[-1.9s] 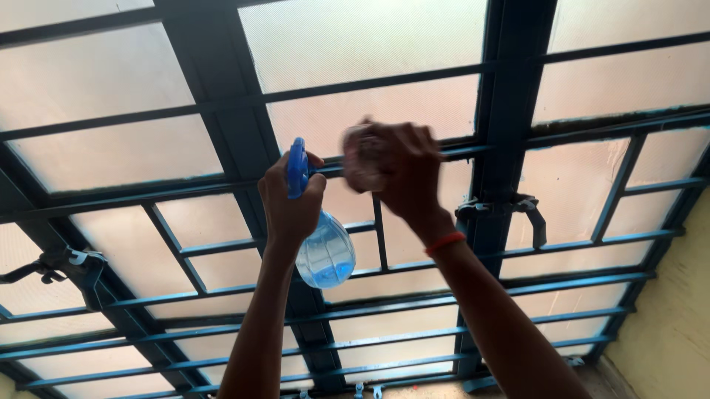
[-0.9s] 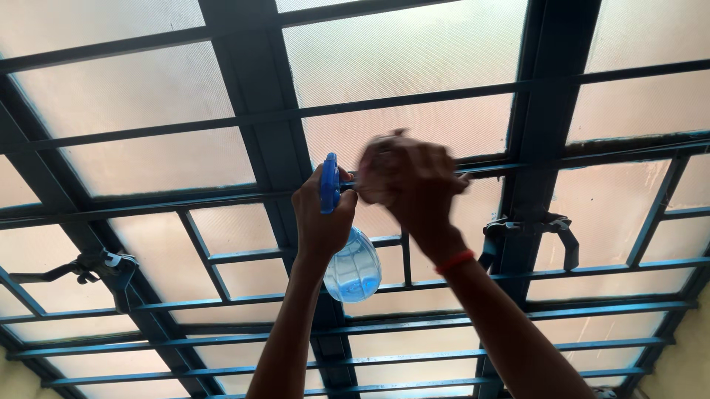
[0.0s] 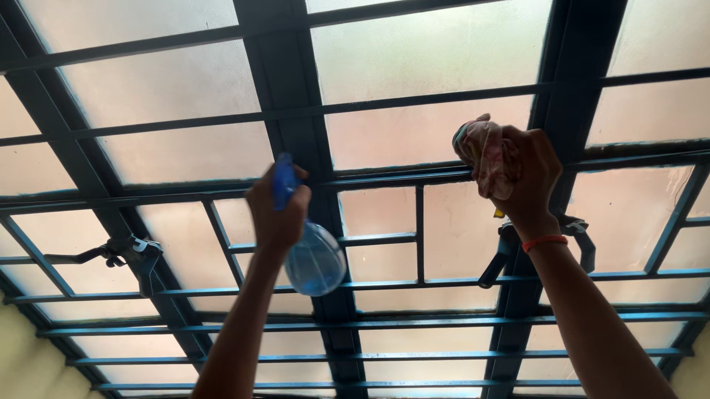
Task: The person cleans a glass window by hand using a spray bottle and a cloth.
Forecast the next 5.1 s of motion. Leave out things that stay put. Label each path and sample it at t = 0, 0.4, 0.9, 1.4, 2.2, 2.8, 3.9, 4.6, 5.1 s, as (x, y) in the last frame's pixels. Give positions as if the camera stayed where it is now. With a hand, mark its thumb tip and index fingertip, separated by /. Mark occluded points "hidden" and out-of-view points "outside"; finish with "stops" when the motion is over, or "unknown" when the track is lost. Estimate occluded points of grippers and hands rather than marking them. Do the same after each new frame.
blue spray bottle: (308, 244) (277, 245) (275, 247) (270, 247) (251, 249) (258, 253) (193, 232) (265, 228) (265, 240)
patterned cloth: (486, 157) (459, 152) (468, 157) (341, 173) (384, 161) (390, 165) (410, 162) (277, 146) (372, 181)
frosted window sash with blue frame: (205, 187) (205, 187) (205, 187) (205, 187) (205, 187) (205, 187) (205, 187) (302, 164) (310, 171)
left hand: (300, 187)/(302, 177) (273, 188)/(275, 182) (275, 191)/(271, 184) (270, 192)/(269, 184) (253, 197)/(253, 188) (260, 194)/(261, 188) (186, 172)/(193, 168) (270, 177)/(259, 178) (262, 195)/(257, 184)
right hand: (470, 158)/(499, 135) (442, 152)/(468, 136) (449, 157)/(469, 142) (330, 179)/(344, 145) (371, 168)/(389, 137) (375, 171)/(395, 140) (400, 171)/(417, 144) (274, 157)/(283, 123) (357, 193)/(366, 158)

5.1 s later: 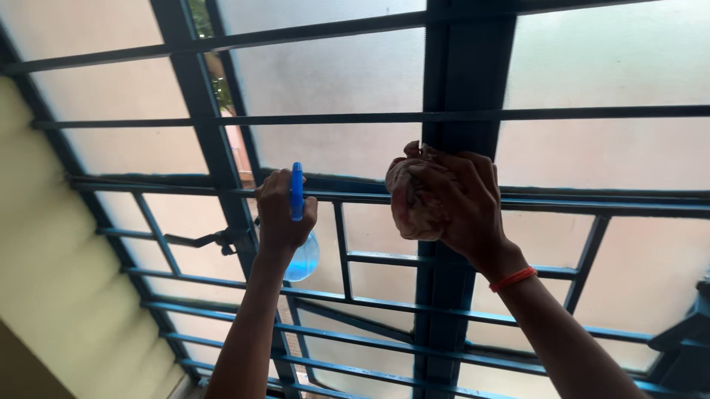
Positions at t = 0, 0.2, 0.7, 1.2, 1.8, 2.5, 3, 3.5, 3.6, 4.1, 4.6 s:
blue spray bottle: (301, 244) (289, 239) (245, 240) (300, 243) (289, 238) (253, 240) (227, 245) (190, 229) (185, 226) (147, 225) (137, 307)
patterned cloth: (416, 195) (394, 190) (470, 172) (450, 186) (379, 179) (314, 176) (249, 179) (225, 188) (219, 186) (181, 183) (177, 275)
frosted window sash with blue frame: (344, 183) (187, 188) (187, 188) (187, 188) (187, 188) (187, 188) (187, 188) (292, 188) (288, 186) (285, 183) (270, 189)
dark window lever handle: (111, 261) (111, 261) (111, 261) (111, 261) (111, 261) hidden hidden (246, 272) (243, 270) (244, 255) (245, 242)
left hand: (302, 198)/(299, 185) (287, 192)/(285, 182) (259, 179)/(253, 180) (301, 181)/(300, 185) (295, 180)/(292, 183) (260, 177)/(266, 174) (241, 178)/(248, 167) (198, 166)/(201, 154) (189, 163)/(194, 152) (151, 158)/(158, 155) (156, 254)/(155, 245)
right hand: (399, 206)/(412, 169) (378, 201)/(387, 164) (455, 175)/(471, 145) (438, 188)/(457, 163) (367, 178)/(380, 153) (304, 184)/(318, 150) (240, 204)/(255, 157) (267, 263)/(272, 278) (260, 257)/(268, 276) (267, 250)/(277, 267) (267, 245)/(281, 253)

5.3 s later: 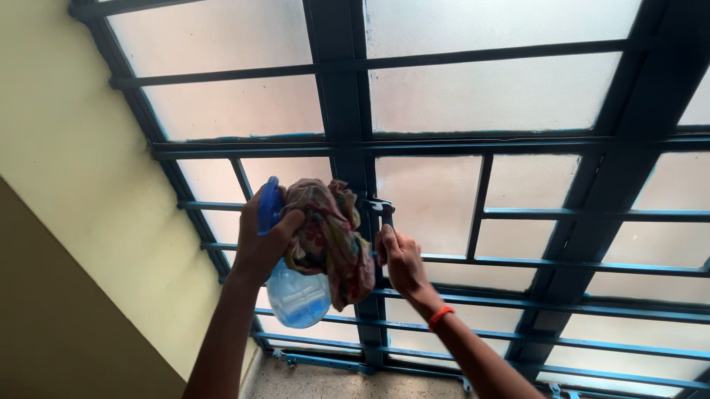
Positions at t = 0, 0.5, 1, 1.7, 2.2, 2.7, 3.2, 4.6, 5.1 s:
blue spray bottle: (293, 277) (383, 255) (369, 243) (426, 267) (344, 198) (341, 206) (386, 214) (376, 253) (382, 230)
patterned cloth: (330, 236) (414, 187) (526, 120) (631, 127) (488, 102) (587, 123) (537, 114) (471, 135) (427, 198)
frosted window sash with blue frame: (481, 136) (460, 146) stops
left hand: (302, 212)/(294, 204) (392, 188)/(381, 174) (384, 179)/(388, 162) (454, 204)/(458, 194) (342, 132)/(340, 115) (343, 147)/(336, 147) (393, 153)/(384, 157) (372, 187)/(372, 176) (386, 161)/(387, 144)
right hand: (387, 227)/(385, 249) (410, 220)/(430, 153) (484, 149)/(516, 106) (577, 148)/(640, 113) (450, 134)/(485, 89) (561, 159)/(562, 124) (495, 146)/(533, 93) (450, 162)/(459, 109) (434, 221)/(415, 123)

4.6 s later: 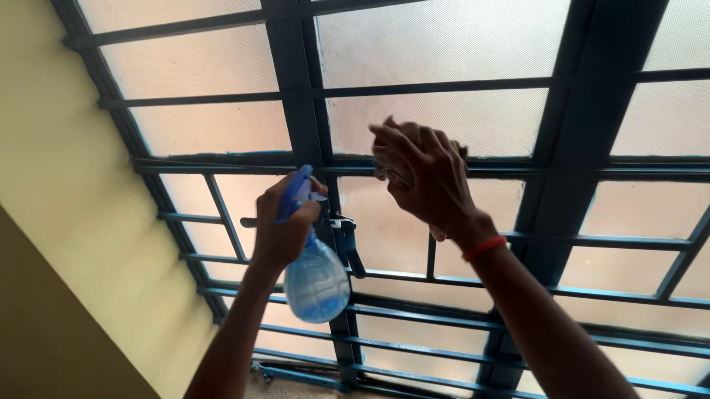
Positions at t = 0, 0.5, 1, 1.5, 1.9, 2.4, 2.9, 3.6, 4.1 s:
blue spray bottle: (313, 262) (315, 241) (313, 256) (317, 268) (339, 252) (347, 261) (348, 255) (318, 257) (322, 279)
patterned cloth: (402, 157) (353, 212) (357, 257) (353, 290) (364, 282) (373, 290) (374, 285) (344, 284) (346, 286)
dark window lever handle: (251, 223) (251, 223) (251, 223) (251, 223) (251, 223) (267, 226) (267, 233) (250, 243) (250, 243)
left hand: (311, 202)/(314, 192) (319, 178)/(322, 163) (342, 208)/(336, 185) (344, 248)/(351, 194) (281, 225)/(277, 214) (290, 221)/(272, 233) (284, 226)/(274, 245) (304, 270)/(285, 224) (346, 305)/(315, 229)
right hand: (387, 181)/(385, 134) (353, 234)/(349, 145) (329, 251)/(336, 225) (334, 256)/(347, 246) (337, 245)/(355, 235) (348, 253)/(366, 242) (351, 248)/(368, 238) (315, 248)/(334, 236) (307, 292)/(322, 270)

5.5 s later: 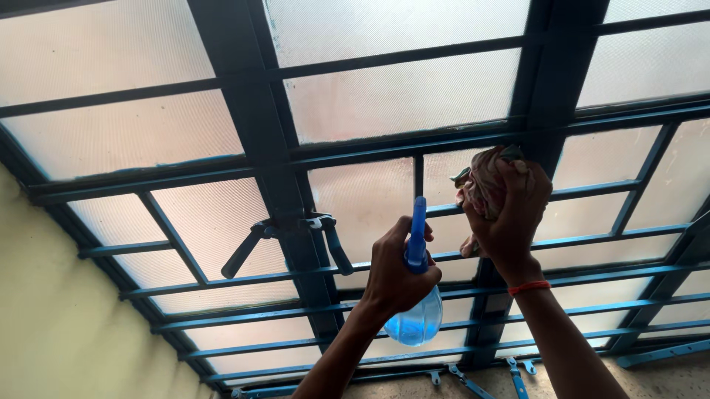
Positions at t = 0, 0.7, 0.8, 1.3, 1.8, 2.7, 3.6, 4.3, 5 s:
blue spray bottle: (414, 294) (332, 309) (330, 310) (327, 309) (325, 315) (325, 318) (364, 322) (392, 312) (412, 311)
patterned cloth: (488, 186) (483, 182) (460, 196) (477, 189) (389, 193) (397, 220) (441, 201) (438, 198) (550, 202)
left hand: (433, 263)/(425, 233) (339, 286)/(322, 246) (334, 287)/(317, 246) (331, 289)/(315, 249) (328, 298)/(317, 258) (328, 296)/(317, 264) (374, 301)/(362, 255) (403, 276)/(393, 238) (427, 274)/(418, 240)
right hand: (463, 194)/(501, 163) (457, 183)/(502, 159) (449, 193)/(476, 167) (469, 193)/(497, 166) (382, 208)/(377, 182) (392, 227)/(402, 207) (439, 206)/(437, 180) (431, 201)/(432, 178) (539, 221)/(548, 197)

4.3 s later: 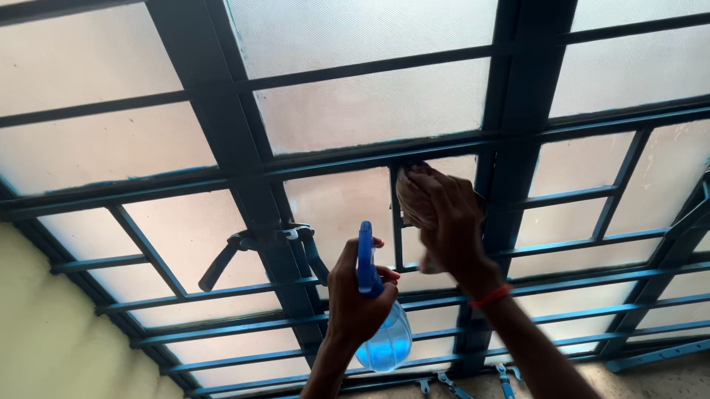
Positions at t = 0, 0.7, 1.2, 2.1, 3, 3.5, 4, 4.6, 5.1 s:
blue spray bottle: (379, 316) (399, 315) (407, 309) (427, 296) (298, 326) (305, 313) (307, 313) (310, 308) (311, 329)
patterned cloth: (422, 199) (531, 201) (488, 201) (525, 200) (426, 206) (421, 208) (419, 207) (418, 227) (371, 252)
left hand: (390, 280)/(379, 242) (414, 276)/(404, 243) (433, 275)/(417, 236) (430, 251)/(430, 230) (287, 292)/(280, 270) (299, 277)/(294, 246) (307, 281)/(305, 248) (305, 280)/(304, 254) (307, 304)/(300, 277)
right hand: (415, 203)/(415, 180) (522, 219)/(529, 196) (483, 225)/(483, 203) (522, 212)/(529, 189) (436, 219)/(418, 201) (422, 218)/(423, 196) (414, 220)/(425, 195) (402, 243)/(420, 217) (361, 274)/(362, 250)

